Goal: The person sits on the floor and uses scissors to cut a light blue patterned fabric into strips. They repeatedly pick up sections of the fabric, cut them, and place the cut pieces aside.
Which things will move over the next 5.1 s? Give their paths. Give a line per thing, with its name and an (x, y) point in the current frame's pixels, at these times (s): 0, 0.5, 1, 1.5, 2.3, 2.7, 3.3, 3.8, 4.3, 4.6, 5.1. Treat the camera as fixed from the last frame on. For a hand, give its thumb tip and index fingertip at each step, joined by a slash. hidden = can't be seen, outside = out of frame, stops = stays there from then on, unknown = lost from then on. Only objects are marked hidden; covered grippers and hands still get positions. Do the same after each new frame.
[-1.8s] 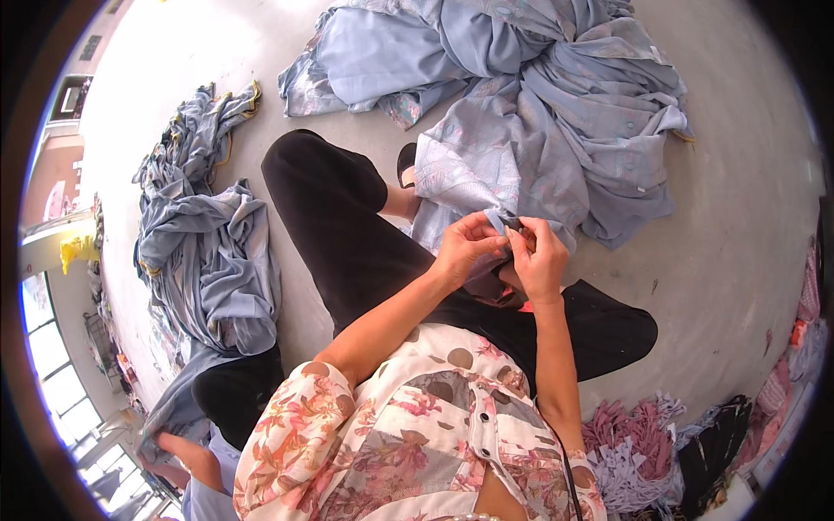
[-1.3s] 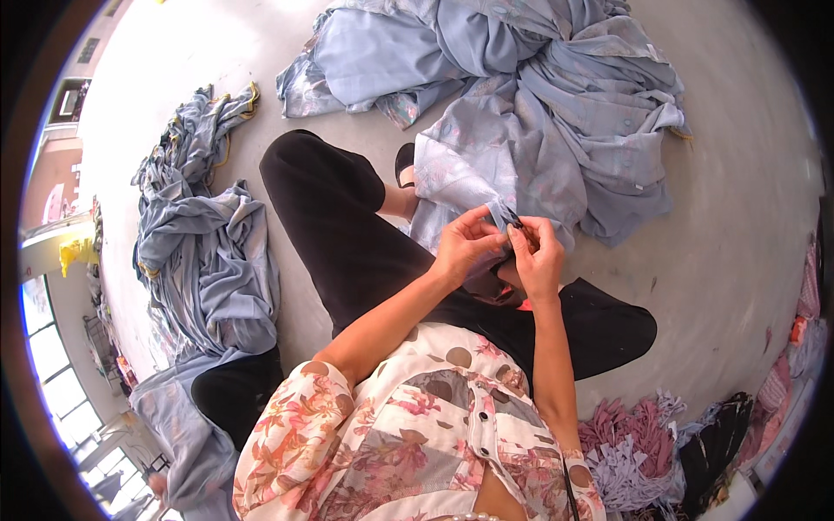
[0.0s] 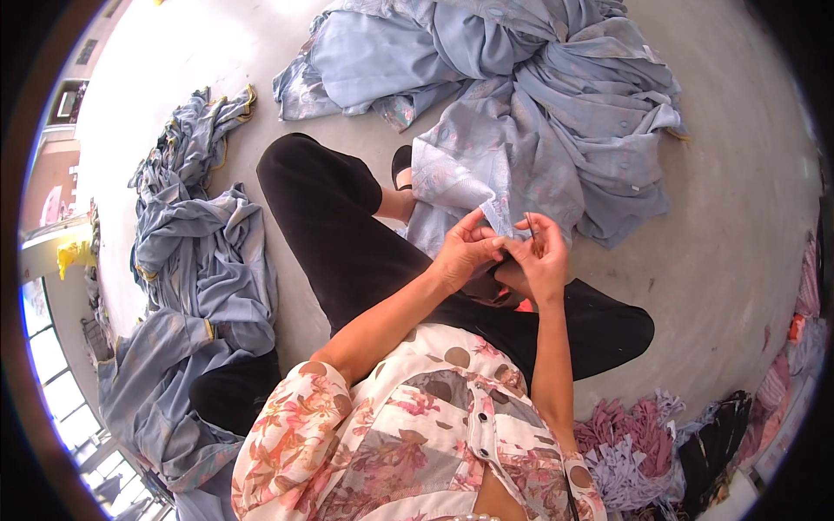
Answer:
small black thread snips: (532, 228) (534, 246) (528, 263) (527, 259) (535, 253) (521, 250) (527, 251) (522, 242) (563, 241) (552, 252) (596, 278)
light blue patterned garment: (498, 159) (496, 160) (493, 173) (497, 173) (497, 166) (496, 165) (494, 167) (493, 166) (493, 168) (491, 171) (502, 185)
left hand: (500, 240)/(496, 208) (466, 206)/(480, 206) (445, 212)/(441, 205) (476, 227)/(484, 224) (498, 244)/(487, 231) (503, 254)/(494, 238) (509, 264)/(502, 246) (512, 266)/(503, 252) (515, 279)/(509, 263) (505, 269)/(508, 253) (439, 208)/(453, 194)
right hand: (517, 233)/(529, 221) (514, 247)/(517, 244) (507, 261)/(512, 259) (512, 260)/(520, 257) (529, 255)/(538, 246) (518, 251)/(526, 245) (524, 248)/(532, 244) (515, 249)/(530, 242) (541, 238)/(549, 234) (535, 254)/(538, 254) (580, 276)/(581, 279)

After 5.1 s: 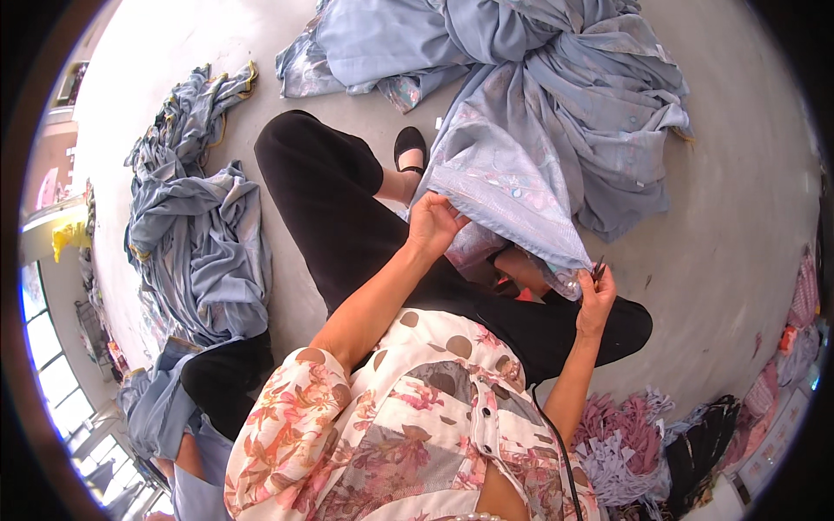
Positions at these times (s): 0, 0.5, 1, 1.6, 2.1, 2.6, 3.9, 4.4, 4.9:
small black thread snips: (598, 271) (677, 200) (731, 135) (547, 233) (537, 202) (606, 183) (653, 251) (654, 258) (538, 240)
light blue patterned garment: (508, 172) (498, 166) (557, 147) (535, 162) (539, 146) (523, 152) (548, 154) (547, 170) (532, 162)
left hand: (442, 192)/(457, 178) (534, 301)/(533, 299) (481, 252)/(473, 243) (478, 189)/(471, 196) (480, 123)/(469, 133) (469, 70)/(466, 74) (491, 125)/(503, 125) (490, 173)/(506, 174) (493, 185)/(508, 189)
right hand: (583, 268)/(583, 271) (540, 244)/(534, 243) (722, 150)/(737, 136) (532, 229)/(531, 240) (525, 193)/(520, 199) (576, 177)/(572, 175) (641, 254)/(635, 231) (647, 252)/(640, 251) (529, 230)/(528, 236)

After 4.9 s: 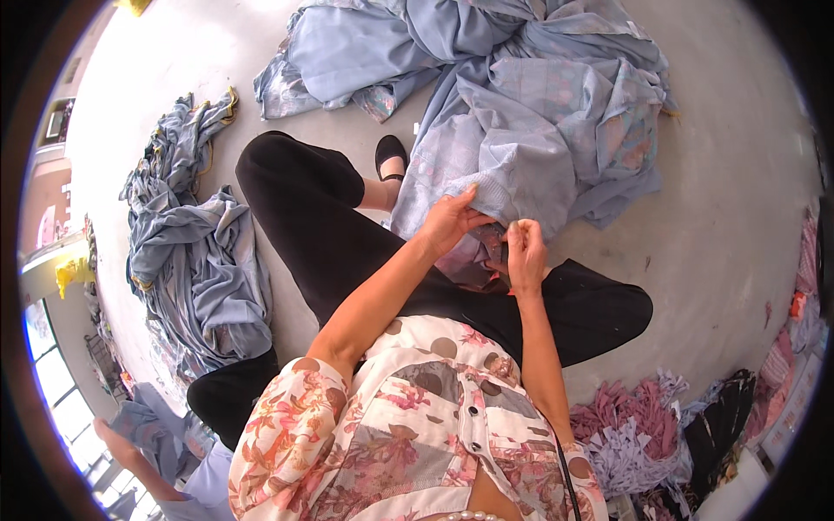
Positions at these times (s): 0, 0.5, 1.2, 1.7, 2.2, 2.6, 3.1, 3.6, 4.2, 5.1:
small black thread snips: (523, 234) (516, 220) (527, 217) (516, 217) (519, 216) (535, 241) (545, 235) (526, 217) (524, 216) (545, 214)
left hand: (470, 184)/(487, 187) (472, 183)/(489, 187) (482, 186)/(503, 194) (477, 184)/(504, 192) (485, 187)/(509, 198) (475, 195)/(486, 201) (504, 216)/(504, 195) (510, 222)/(511, 200) (514, 229)/(515, 207) (517, 235)/(520, 211)
right hand: (512, 225)/(512, 231) (509, 225)/(526, 219) (525, 216)/(534, 212) (510, 222)/(526, 215) (504, 229)/(525, 208) (540, 245)/(538, 237) (539, 240)/(544, 235) (525, 221)/(534, 219) (522, 222)/(536, 218) (538, 218)/(547, 217)

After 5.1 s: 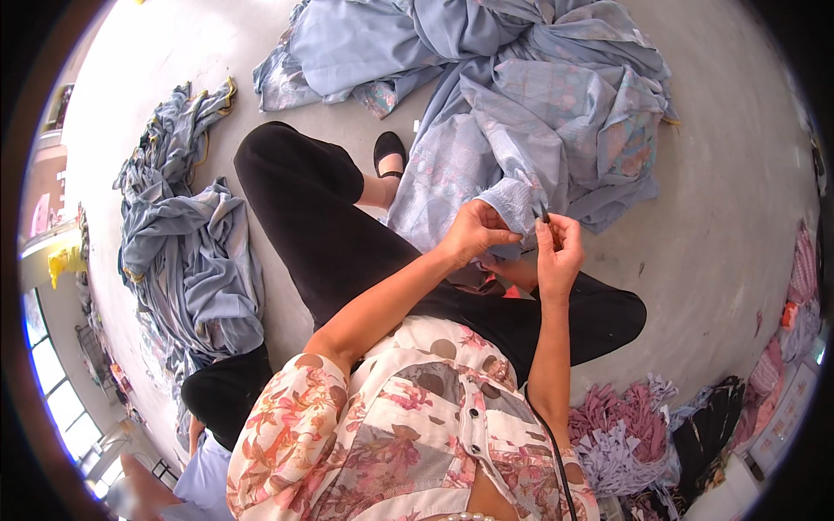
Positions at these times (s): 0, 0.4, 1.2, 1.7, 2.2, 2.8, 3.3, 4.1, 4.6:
small black thread snips: (545, 218) (523, 218) (545, 236) (546, 233) (545, 233) (536, 229) (537, 228) (536, 227) (543, 225)
left hand: (517, 238)/(520, 213) (515, 242)/(518, 225) (497, 213)/(507, 212) (514, 222)/(515, 202) (519, 232)/(519, 211) (518, 225)/(520, 211) (518, 226)/(518, 212) (518, 228)/(517, 218) (520, 237)/(520, 221)
right hand: (538, 221)/(547, 220) (519, 222)/(533, 220) (534, 235)/(541, 235) (542, 237)/(552, 231) (543, 228)/(553, 225) (533, 235)/(543, 230) (531, 234)/(544, 229) (532, 234)/(546, 229) (536, 229)/(547, 226)

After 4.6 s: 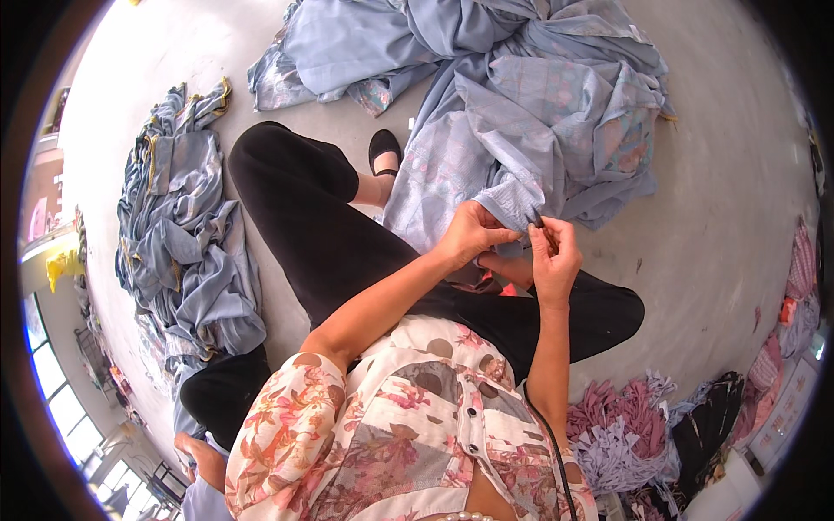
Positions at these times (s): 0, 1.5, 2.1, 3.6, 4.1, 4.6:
small black thread snips: (538, 223) (533, 224) (550, 225) (612, 273) (630, 273) hidden
light blue patterned garment: (498, 147) (495, 150) (495, 150) (503, 165) (512, 168) (499, 166)
left hand: (515, 235)/(516, 219) (520, 250)/(521, 233) (513, 258)/(511, 245) (451, 180)/(467, 164) (483, 191)/(488, 184) (526, 304)/(537, 290)
right hand: (531, 227)/(542, 224) (529, 230)/(540, 230) (539, 228)/(551, 223) (600, 269)/(603, 274) (617, 265)/(617, 267) (539, 251)/(546, 238)

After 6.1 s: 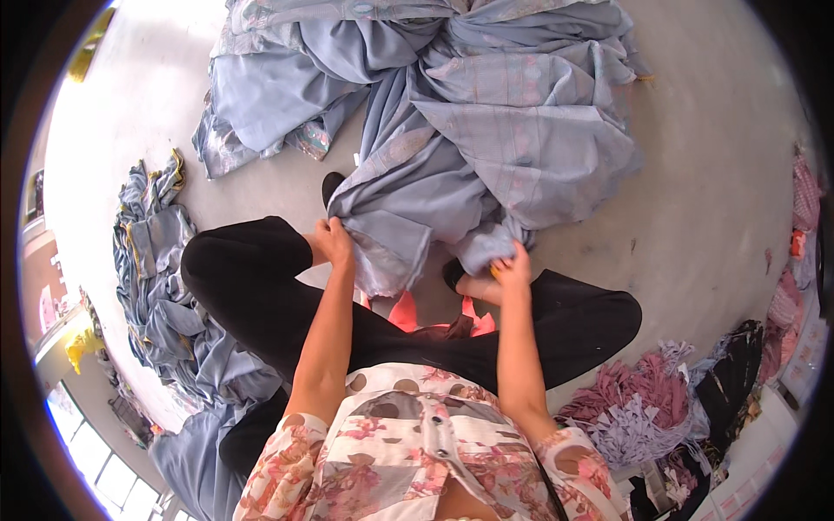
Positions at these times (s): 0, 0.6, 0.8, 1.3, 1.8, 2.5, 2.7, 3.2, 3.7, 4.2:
small black thread snips: (502, 267) (580, 263) (578, 262) (528, 253) (452, 284) (488, 234) (487, 236) (470, 245) (444, 268) (438, 280)
light blue patterned garment: (469, 169) (478, 198) (473, 197) (470, 168) (435, 180) (419, 201) (419, 203) (422, 202) (421, 195) (416, 200)
left hand: (333, 219)/(334, 227) (484, 289)/(479, 244) (462, 263)/(470, 244) (371, 159)/(371, 152) (361, 173)/(365, 166) (408, 277)/(402, 268) (420, 279)/(416, 267) (416, 251)/(416, 270) (378, 223)/(400, 225) (407, 239)/(423, 241)
right hand: (514, 237)/(510, 241) (572, 244)/(568, 265) (569, 239)/(565, 258) (546, 218)/(539, 218) (450, 254)/(448, 265) (459, 235)/(467, 243) (458, 237)/(463, 242) (442, 243)/(449, 246) (429, 267)/(442, 255) (442, 276)/(436, 270)

